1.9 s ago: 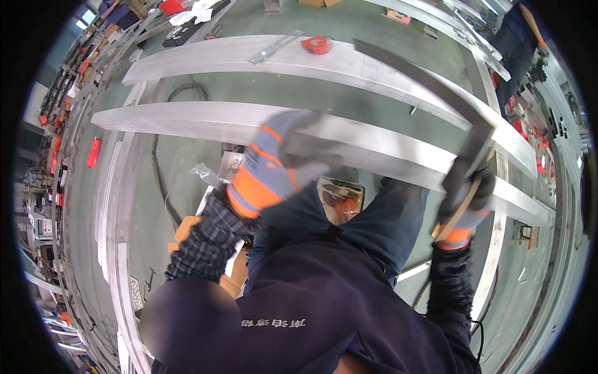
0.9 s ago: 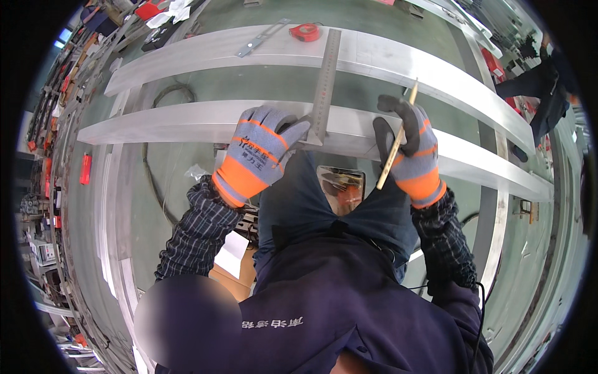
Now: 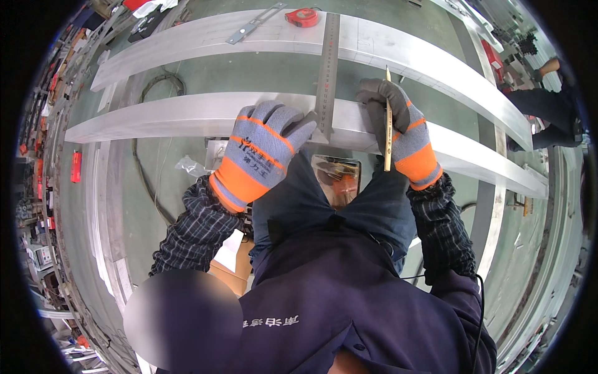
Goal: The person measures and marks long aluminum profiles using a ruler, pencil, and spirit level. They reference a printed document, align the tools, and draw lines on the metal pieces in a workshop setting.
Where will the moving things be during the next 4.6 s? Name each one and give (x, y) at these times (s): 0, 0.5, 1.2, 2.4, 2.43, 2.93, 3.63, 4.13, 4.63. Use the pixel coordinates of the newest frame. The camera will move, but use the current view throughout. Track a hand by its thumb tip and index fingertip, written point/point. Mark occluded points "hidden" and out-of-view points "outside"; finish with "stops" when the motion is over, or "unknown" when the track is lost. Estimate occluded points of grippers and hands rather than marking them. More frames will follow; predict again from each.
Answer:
steel try square: (327, 82) (328, 84) (331, 85) (332, 86) (332, 86) (340, 86) (335, 84) (342, 85) (353, 53)
wooden pencil: (389, 122) (417, 126) (387, 124) (392, 127) (393, 131) (430, 123) (397, 126) (403, 141) (464, 123)
left hand: (290, 145)/(309, 123) (286, 145)/(312, 120) (286, 146)/(313, 120) (287, 144)/(316, 119) (287, 144)/(316, 119) (299, 147)/(328, 121) (293, 147)/(322, 123) (296, 146)/(329, 121) (292, 53)/(301, 30)
right hand: (373, 111)/(366, 91) (386, 105)/(377, 86) (356, 121)/(353, 103) (359, 136)/(351, 124) (363, 136)/(353, 125) (407, 111)/(396, 105) (368, 124)/(366, 107) (374, 137)/(365, 127) (444, 100)/(451, 77)

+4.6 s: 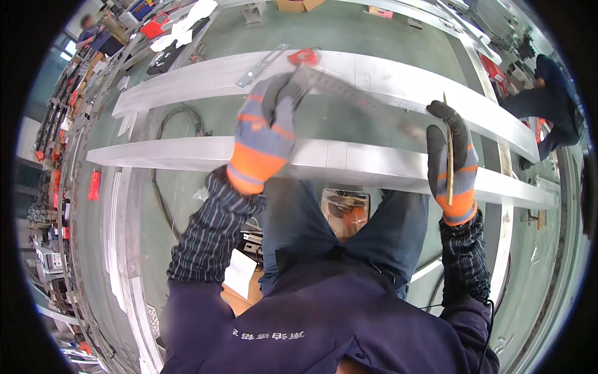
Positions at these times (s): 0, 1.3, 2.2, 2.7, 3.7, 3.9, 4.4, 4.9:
steel try square: (346, 93) (398, 72) stops
wooden pencil: (449, 151) (432, 86) (421, 174) (411, 168) (418, 180) stops
slotted metal template plate: (262, 65) (257, 51) (355, 152) (343, 149) (337, 155) stops
left hand: (286, 103)/(292, 81) (237, 78)/(236, 74) (289, 159)/(301, 143) (279, 164)/(287, 135) (275, 172)/(284, 144) stops
right hand: (428, 132)/(434, 107) (422, 85)/(427, 70) (407, 177)/(410, 149) (399, 170)/(400, 145) (403, 176)/(403, 156) stops

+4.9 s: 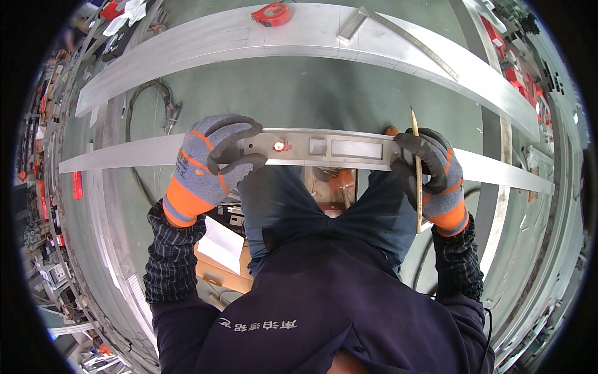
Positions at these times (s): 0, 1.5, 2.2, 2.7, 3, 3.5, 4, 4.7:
left hand: (250, 166)/(250, 129) (250, 166)/(254, 127) (255, 165)/(253, 127) (280, 166)/(288, 121) (287, 166)/(289, 129) (289, 163)/(292, 128) (281, 162)/(290, 127) (280, 165)/(279, 108)

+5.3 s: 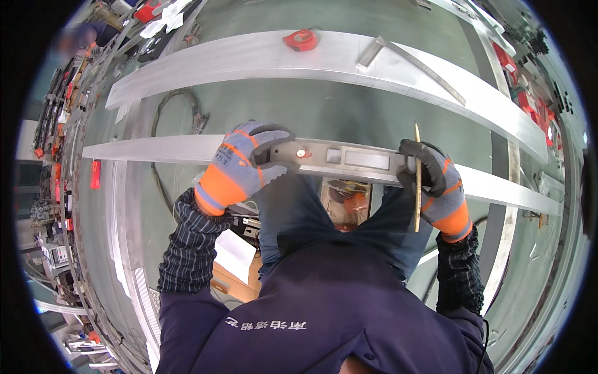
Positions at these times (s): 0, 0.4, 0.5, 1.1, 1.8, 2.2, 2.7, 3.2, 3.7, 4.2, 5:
steel try square: (411, 58) (411, 58) (411, 58) (404, 60) (420, 58) (303, 177) (255, 232) (280, 240) (288, 242) (283, 241) (212, 193)
wooden pencil: (418, 178) (478, 133) (490, 116) (441, 92) (460, 89) (393, 138) (316, 170) (364, 118) (364, 119) (363, 109) (381, 112)
slotted metal template plate: (336, 156) (337, 70) (330, 33) (342, 47) stops
left hand: (280, 170)/(285, 136) (269, 86)/(270, 83) (273, 60)/(273, 60) (309, 62)/(295, 57) (211, 120)/(215, 102) (187, 110)/(227, 106) (271, 198)/(287, 203) (291, 187)/(300, 171) (304, 185)/(299, 168) (293, 189)/(295, 172) (195, 115)/(194, 100)
right hand: (404, 175)/(406, 148) (454, 113)/(450, 96) (464, 91)/(458, 75) (442, 101)/(438, 80) (460, 90)/(454, 73) (393, 140)/(381, 128) (318, 182)/(297, 169) (341, 117)/(330, 112) (337, 116)/(325, 105) (332, 120)/(318, 106) (345, 101)/(324, 91)

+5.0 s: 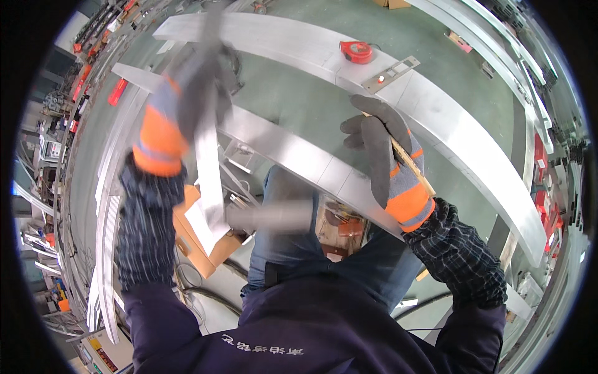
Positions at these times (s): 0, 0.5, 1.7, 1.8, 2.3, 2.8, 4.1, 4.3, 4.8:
steel try square: (207, 159) (296, 48) (291, 45) stops
wooden pencil: (400, 151) (380, 157) (422, 159) (425, 179) (320, 245) (337, 163) (375, 146) (363, 162) (361, 173)
red tape measure: (357, 51) (357, 51) (196, 170) (186, 228) (271, 273) (264, 249) (263, 228) stops
left hand: (220, 78)/(226, 63) (256, 41)/(250, 42) (176, 192)/(203, 102) (152, 249)/(199, 144) (269, 298)/(291, 214) (273, 231)/(288, 207) (274, 182)/(285, 172) (272, 184)/(284, 174) (280, 187)/(286, 178)
right hand: (369, 126)/(353, 107) (346, 144)/(337, 124) (380, 133)/(367, 93) (366, 156)/(354, 116) (283, 247)/(268, 219) (310, 159)/(301, 145) (338, 140)/(326, 132) (329, 157)/(320, 145) (325, 168)/(317, 159)

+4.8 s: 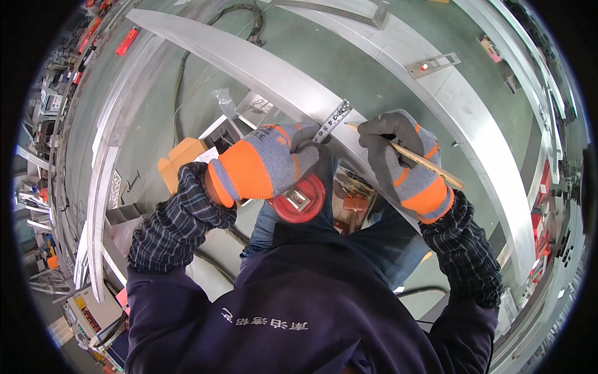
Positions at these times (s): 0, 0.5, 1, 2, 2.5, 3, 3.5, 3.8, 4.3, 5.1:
steel try square: (338, 12) (338, 12) (338, 12) (338, 12) (338, 12) (338, 12) (338, 12) (338, 12) (338, 12) (366, 21)
wooden pencil: (407, 154) (406, 152) (403, 151) (493, 238) (476, 235) (464, 238) (462, 238) (464, 239) (478, 266) hidden
red tape measure: (298, 197) (298, 198) (298, 197) (368, 262) (373, 261) (368, 260) (367, 261) (369, 262) (384, 250) (492, 135)
left hand: (317, 151)/(321, 143) (313, 153)/(319, 141) (311, 151)/(320, 140) (395, 222)/(393, 226) (394, 224)/(400, 213) (384, 220)/(390, 210) (389, 224)/(388, 209) (391, 226)/(390, 208) (408, 199)/(405, 194) (374, 27)/outside
right hand: (371, 141)/(366, 130) (369, 140)/(364, 129) (370, 141)/(363, 130) (485, 217)/(480, 201) (459, 219)/(454, 209) (443, 224)/(443, 217) (439, 225)/(440, 217) (441, 227)/(441, 219) (460, 242)/(466, 220) (498, 136)/(501, 129)

